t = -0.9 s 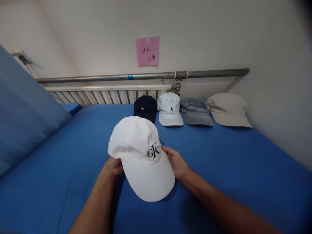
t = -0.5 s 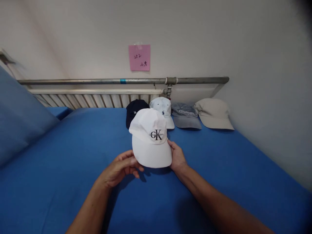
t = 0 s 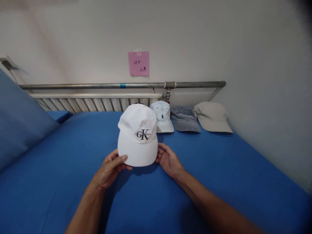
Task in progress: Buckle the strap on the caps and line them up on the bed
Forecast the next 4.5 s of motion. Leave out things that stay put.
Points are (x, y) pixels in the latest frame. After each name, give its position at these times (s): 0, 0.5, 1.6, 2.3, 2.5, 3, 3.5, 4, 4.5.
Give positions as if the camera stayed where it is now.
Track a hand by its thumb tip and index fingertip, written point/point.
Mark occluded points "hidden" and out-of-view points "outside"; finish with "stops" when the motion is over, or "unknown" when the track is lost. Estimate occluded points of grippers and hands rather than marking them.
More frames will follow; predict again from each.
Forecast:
white CK cap: (138, 135) (109, 114) (114, 119) stops
left hand: (129, 156)/(130, 151) (102, 131)/(101, 127) (102, 127)/(102, 125) (112, 131)/(105, 127) (112, 132)/(106, 129) (110, 147)/(104, 143) (108, 162)/(103, 156) (104, 173)/(102, 166) (103, 179)/(103, 173)
right hand: (160, 143)/(157, 145) (161, 143)/(157, 147) (153, 147)/(152, 150) (149, 150)/(148, 152) (148, 152)/(147, 152) (148, 164)/(146, 162) (155, 181)/(154, 177) (160, 195)/(157, 191) (167, 233)/outside

